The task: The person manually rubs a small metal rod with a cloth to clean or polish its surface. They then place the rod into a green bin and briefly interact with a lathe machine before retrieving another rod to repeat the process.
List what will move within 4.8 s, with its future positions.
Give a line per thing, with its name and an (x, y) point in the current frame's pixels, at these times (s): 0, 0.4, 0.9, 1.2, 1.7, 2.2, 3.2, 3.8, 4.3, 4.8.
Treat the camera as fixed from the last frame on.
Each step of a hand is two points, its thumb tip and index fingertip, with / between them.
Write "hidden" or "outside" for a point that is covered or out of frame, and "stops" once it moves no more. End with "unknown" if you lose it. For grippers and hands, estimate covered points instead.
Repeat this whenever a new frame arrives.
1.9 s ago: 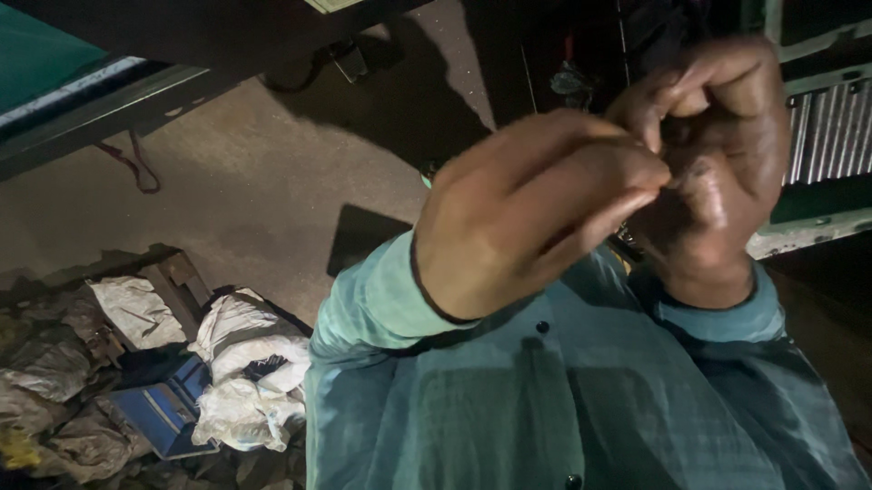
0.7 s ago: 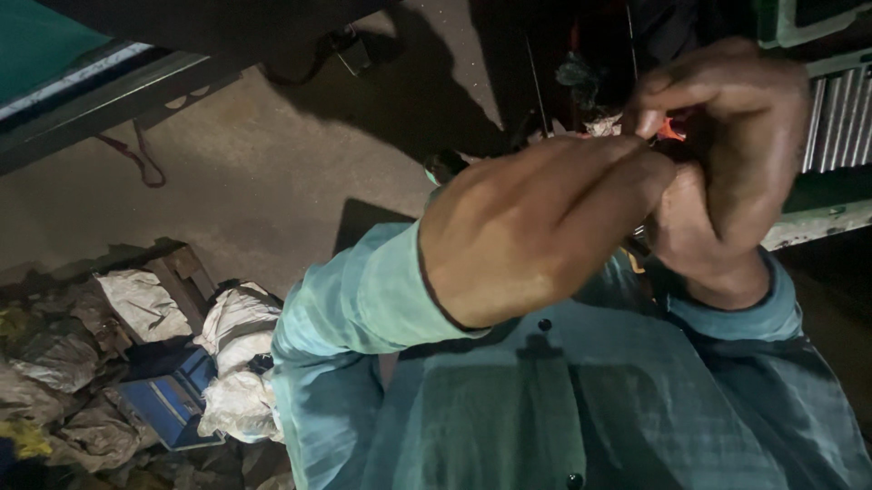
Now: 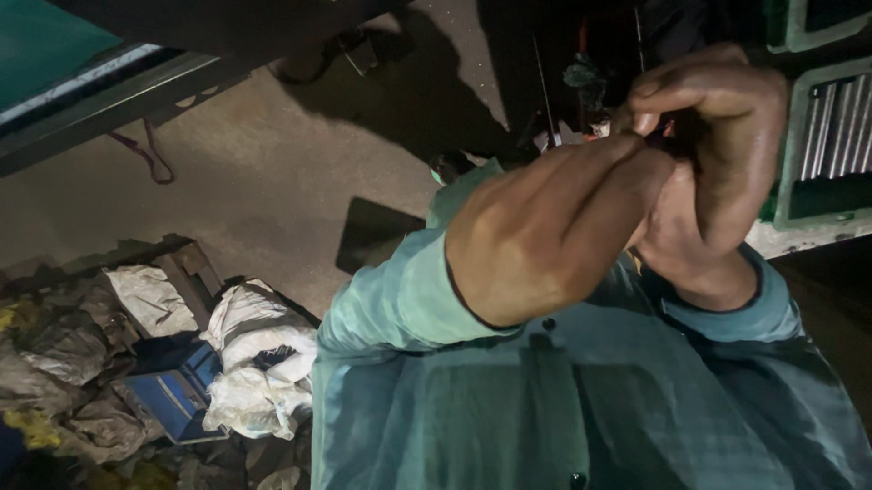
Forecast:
left hand: (622, 188)/(648, 144) (646, 194)/(662, 149) (618, 192)/(646, 148) (623, 194)/(648, 150) (609, 177)/(629, 137) (637, 167)/(661, 125) outside outside outside outside
right hand: (662, 175)/(666, 97) (662, 156)/(672, 83) (663, 176)/(678, 97) (650, 181)/(661, 101) (629, 124)/(623, 82) (659, 123)/(653, 73) (757, 149)/(749, 143) (839, 139)/(831, 138) (859, 120)/outside outside

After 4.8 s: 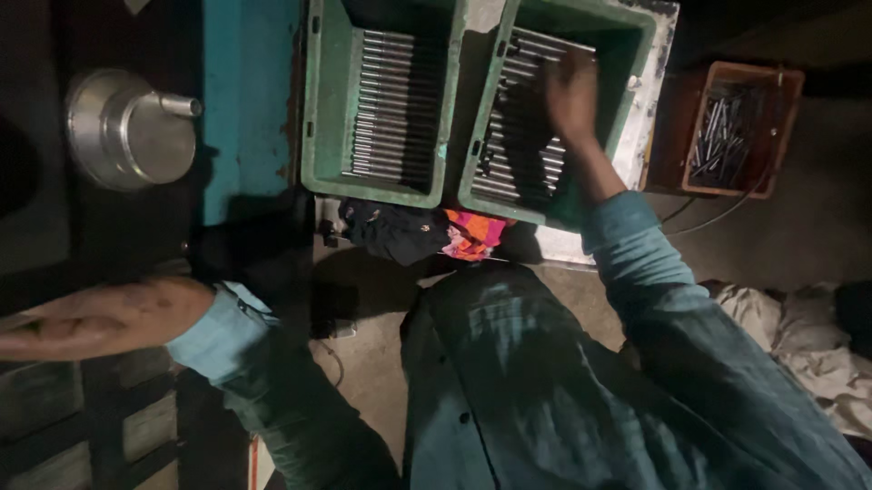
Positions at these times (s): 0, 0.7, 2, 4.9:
black lattice sliding machine door: (102, 408) (102, 408) (119, 487) outside
shiny metal rod: hidden (536, 36) hidden outside
left hand: (69, 298)/(8, 308) (58, 302)/outside (48, 293)/(14, 278) unknown
right hand: (547, 60)/(563, 34) (582, 24)/(580, 37) (471, 344)/(459, 366) outside

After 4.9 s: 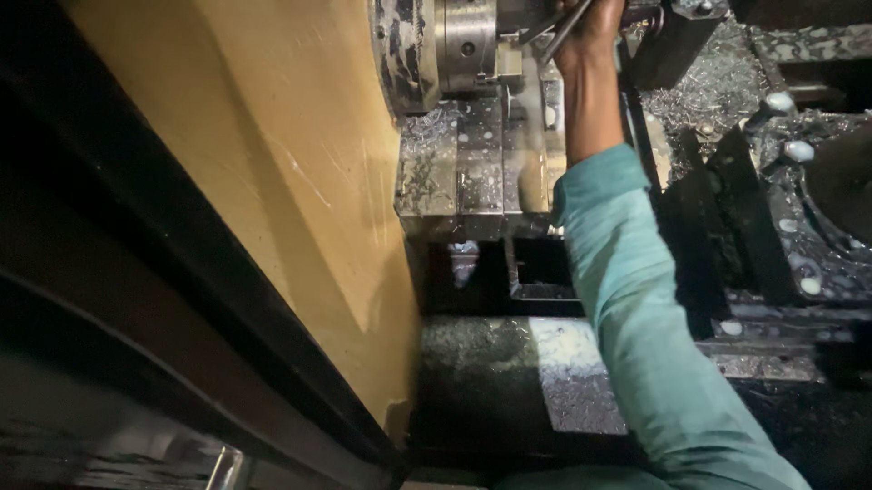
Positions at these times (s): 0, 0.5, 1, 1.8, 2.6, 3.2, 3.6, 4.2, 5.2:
black lattice sliding machine door: (109, 381) (109, 381) (109, 381) (109, 381) (109, 381) (109, 381) (109, 381) (161, 418) (590, 385)
shiny metal rod: (542, 26) (547, 21) (535, 37) (526, 40) (532, 28) (525, 29) (518, 35) hidden hidden
shiny metal rod: (564, 33) (582, 18) (562, 59) (567, 56) (572, 44) (573, 43) (567, 42) (560, 304) outside
small metal pin tool: hidden hidden hidden outside outside (349, 483) hidden hidden hidden
right hand: outside outside (592, 10)/(576, 11) (555, 26)/(557, 13) (559, 17)/(563, 5) (553, 15)/(554, 9) outside (540, 313)/(533, 303) outside

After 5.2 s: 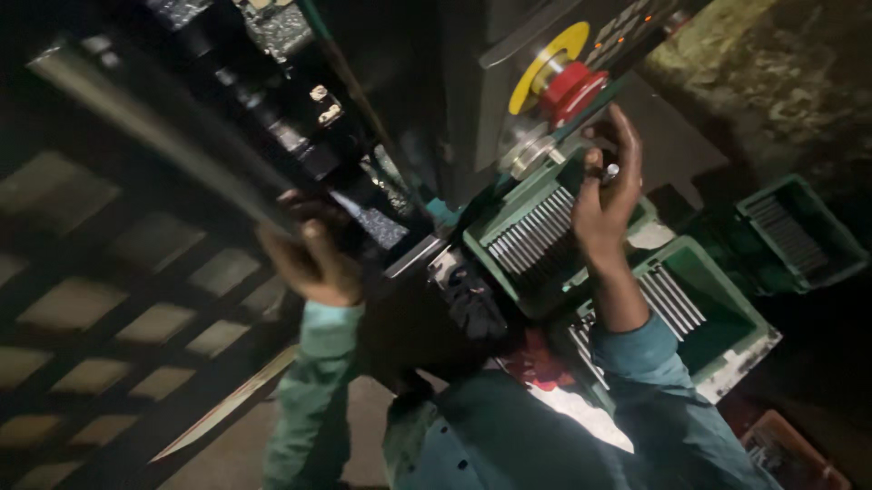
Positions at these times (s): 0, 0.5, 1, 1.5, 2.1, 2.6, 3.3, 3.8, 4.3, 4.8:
black lattice sliding machine door: (129, 286) (139, 255) (189, 265) (198, 303) stops
shiny metal rod: (612, 171) (631, 171) (488, 348) (472, 325) (449, 291) (432, 345) (464, 367) (494, 323) hidden hidden
left hand: (311, 227)/(290, 202) (404, 166)/(368, 139) (442, 160)/(400, 133) (341, 363)/(350, 345) (337, 369)/(343, 354) (356, 360)/(360, 339) (443, 386)/(438, 369) (454, 354)/(442, 313) (406, 415)/(395, 393) (405, 426)/(393, 408)
right hand: (593, 154)/(615, 116) (602, 152)/(607, 124) (471, 320)/(464, 330) (507, 379)/(492, 360) (452, 307)/(457, 297) (435, 347)/(436, 335) (433, 362)/(426, 338) (500, 335)/(490, 317) (576, 215)/(575, 200) (551, 248)/(542, 244)

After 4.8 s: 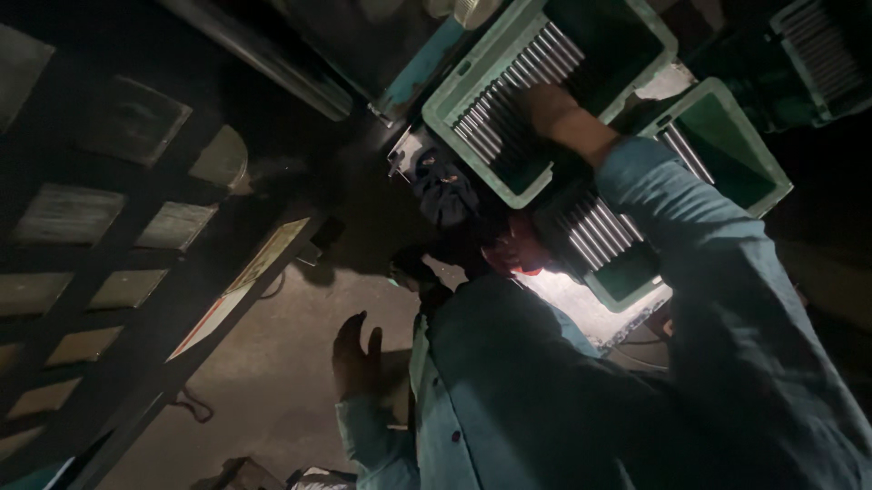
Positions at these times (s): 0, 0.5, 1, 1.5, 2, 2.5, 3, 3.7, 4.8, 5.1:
dark patterned cloth: (444, 191) (444, 191) (444, 191) (434, 191) (436, 235) (433, 231) (417, 265) (369, 290) (590, 172) (451, 236)
left hand: (377, 325)/(363, 308) (375, 326)/(360, 309) (374, 314)/(361, 296) (388, 288)/(382, 259) (409, 235)/(419, 204) (382, 226)/(406, 187) (368, 298)/(364, 234) (375, 263)/(400, 215) (442, 296)/(450, 279) (367, 280)/(372, 268)
right hand: (529, 105)/(519, 101) (510, 86)/(503, 80) (513, 96)/(497, 57) (440, 224)/(444, 202) (409, 307)/(414, 285) (292, 294)/(266, 235) (484, 290)/(465, 234) (375, 322)/(391, 262) (633, 157)/(608, 133) (474, 253)/(475, 216)

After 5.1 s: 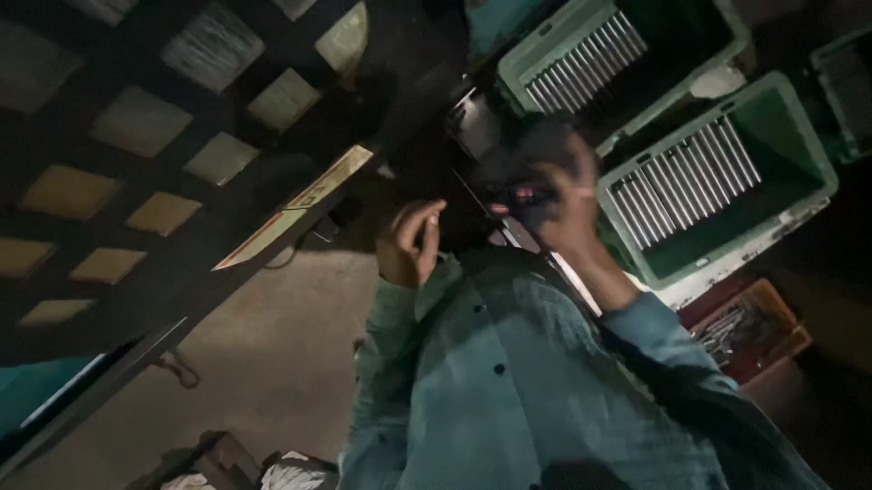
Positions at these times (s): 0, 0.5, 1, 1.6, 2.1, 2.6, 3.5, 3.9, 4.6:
dark patterned cloth: (529, 170) (495, 160) (502, 153) stops
left hand: (433, 209)/(439, 199) (408, 237)/(411, 224) (427, 228)/(433, 218) (424, 225)/(429, 215) (455, 214)/(465, 201) (539, 227)/(557, 209) (583, 270)/(585, 249) (578, 269)/(576, 250) (577, 267)/(578, 249)
right hand: (531, 208)/(540, 170) (501, 185)/(500, 159) (493, 191)/(495, 157) (492, 182)/(499, 167) (572, 176)/(559, 165) (594, 169)/(571, 173) (611, 214)/(590, 207) (620, 228)/(600, 208) (688, 251)/(620, 237)

